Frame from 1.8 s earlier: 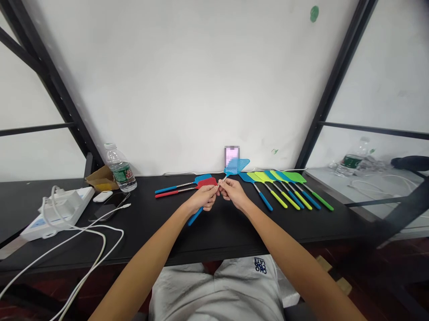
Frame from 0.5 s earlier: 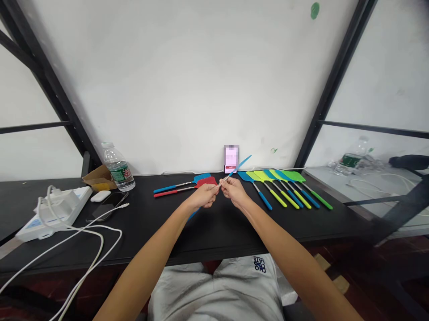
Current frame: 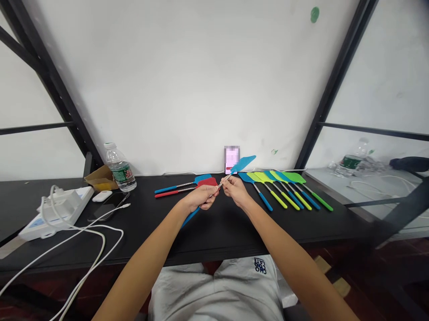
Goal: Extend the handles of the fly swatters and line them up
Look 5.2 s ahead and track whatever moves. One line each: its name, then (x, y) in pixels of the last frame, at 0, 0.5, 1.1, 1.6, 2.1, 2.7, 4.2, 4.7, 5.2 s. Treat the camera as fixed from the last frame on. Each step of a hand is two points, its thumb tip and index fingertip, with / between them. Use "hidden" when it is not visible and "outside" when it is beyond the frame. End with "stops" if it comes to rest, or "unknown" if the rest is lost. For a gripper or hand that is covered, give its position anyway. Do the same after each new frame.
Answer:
blue fly swatter: (241, 165) (242, 167) (250, 166) (242, 169) (245, 168) (237, 161) (254, 169) (253, 171) (245, 159)
left hand: (220, 187)/(215, 196) (220, 189)/(214, 197) (218, 192)/(211, 200) (219, 192)/(212, 200) (221, 192)/(216, 199) (217, 187)/(214, 196) (215, 194)/(209, 201) (213, 192)/(210, 198) (219, 190)/(218, 195)
right hand: (222, 179)/(224, 184) (230, 172)/(225, 178) (241, 170)/(238, 176) (233, 173)/(227, 176) (235, 172)/(228, 174) (241, 169)/(231, 175) (245, 170)/(244, 174) (243, 172)/(241, 177) (224, 178)/(223, 185)

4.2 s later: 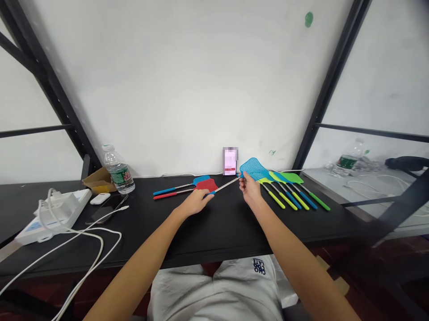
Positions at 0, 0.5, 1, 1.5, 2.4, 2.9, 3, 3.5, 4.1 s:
blue fly swatter: (252, 170) (252, 171) (244, 160) (249, 141) (264, 174) (263, 178) stops
red fly swatter head: (206, 185) (206, 185) (206, 185) (206, 185) (206, 185) (206, 185) (206, 185) (207, 186) (240, 171)
telescopic metal rod: (186, 191) (186, 191) (186, 191) (186, 191) (186, 191) (186, 191) (186, 191) (190, 191) (219, 188)
left hand: (214, 195)/(208, 202) (212, 193)/(209, 199) (218, 191)/(217, 196) (224, 200)/(222, 204) (223, 203)/(221, 208) (220, 200)/(218, 204) (211, 192)/(210, 195) (184, 192)/(185, 194) (215, 194)/(215, 194)
right hand: (243, 171)/(243, 175) (242, 173)/(239, 178) (223, 179)/(222, 186) (235, 175)/(232, 178) (277, 192)/(279, 194) (279, 191)/(281, 194) (272, 186)/(274, 190) (218, 193)/(220, 199) (219, 182)/(220, 193)

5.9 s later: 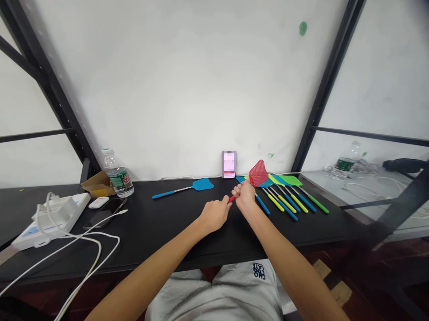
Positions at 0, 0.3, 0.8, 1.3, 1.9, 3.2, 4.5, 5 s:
red fly swatter head: (258, 174) (277, 173) (246, 175) (234, 177) (236, 177) (227, 181) (227, 191) (224, 191)
red handle grip: (231, 201) (205, 195) (196, 195) (186, 195) stops
telescopic metal rod: (241, 189) (246, 189) (223, 199) (219, 194) (221, 193) (197, 220) (200, 215) (199, 218)
left hand: (230, 205)/(227, 205) (207, 198)/(203, 202) (207, 193)/(201, 197) (218, 200)/(216, 206) (220, 199)/(217, 206) (219, 192)/(215, 200) (215, 194)/(216, 200) (219, 199)/(219, 206)
right hand: (250, 176)/(245, 185) (263, 174)/(258, 180) (231, 179)/(231, 189) (224, 182)/(221, 189) (229, 180)/(232, 186) (219, 185)/(220, 192) (233, 186)/(236, 189) (215, 195)/(219, 204)

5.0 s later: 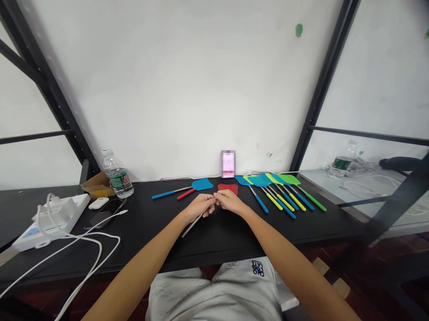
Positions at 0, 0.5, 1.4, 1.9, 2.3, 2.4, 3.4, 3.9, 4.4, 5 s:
telescopic metal rod: (198, 217) (215, 194) (216, 195) (216, 194) (215, 193) (215, 193) (213, 201) (212, 195) (221, 188) (227, 187)
left hand: (218, 199)/(218, 205) (214, 198)/(210, 205) (217, 194)/(209, 208) (215, 193)/(207, 208) (215, 196)/(208, 206) (213, 198)/(206, 205) (206, 203)/(203, 204) (207, 198)/(205, 201) (211, 193)/(208, 196) (190, 195)/(190, 196)
right hand: (214, 194)/(218, 203) (222, 184)/(226, 191) (218, 189)/(227, 195) (218, 188)/(227, 195) (221, 187)/(224, 194) (225, 186)/(225, 191) (223, 200)/(223, 199) (221, 191)/(224, 192) (225, 180)/(225, 187) (235, 177)/(236, 184)

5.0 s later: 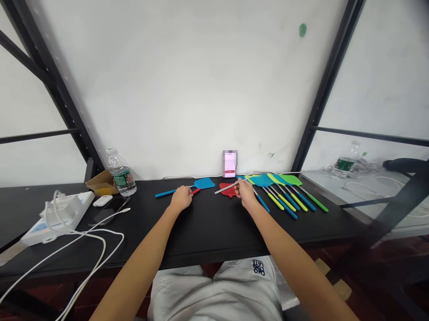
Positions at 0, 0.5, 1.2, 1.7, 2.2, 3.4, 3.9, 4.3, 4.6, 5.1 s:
red fly swatter head: (228, 190) (228, 190) (228, 190) (228, 190) (228, 190) hidden (241, 166) stops
red handle grip: (194, 192) (209, 193) (213, 194) (212, 197) (212, 197) (207, 192) (210, 194) stops
telescopic metal rod: (229, 186) (230, 185) (229, 186) (226, 187) (224, 187) (216, 182) (221, 184) stops
left hand: (192, 194)/(192, 194) (205, 196)/(207, 195) (211, 197)/(211, 197) (217, 198)/(211, 204) (217, 197)/(210, 204) (211, 193)/(209, 197) (214, 194)/(209, 202) stops
right hand: (237, 176)/(237, 183) (239, 176)/(239, 182) (231, 178)/(231, 185) (234, 175)/(230, 183) (230, 178)/(225, 186) unknown

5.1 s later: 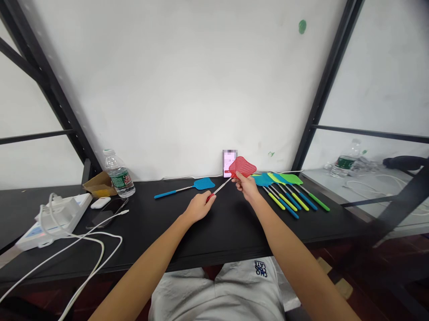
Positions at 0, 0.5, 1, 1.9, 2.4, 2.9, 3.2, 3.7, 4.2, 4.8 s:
red fly swatter head: (243, 167) (242, 168) (240, 170) (236, 173) (236, 172) (234, 168) (238, 167) (242, 165) (241, 164) (242, 161)
right hand: (236, 171)/(236, 176) (236, 173)/(236, 177) (234, 174)/(234, 180) (229, 178)/(229, 184) (228, 179)/(229, 185) (222, 177)/(222, 183) (225, 175)/(227, 181) (229, 172)/(230, 179) (223, 178)/(224, 184) (226, 175)/(227, 181)

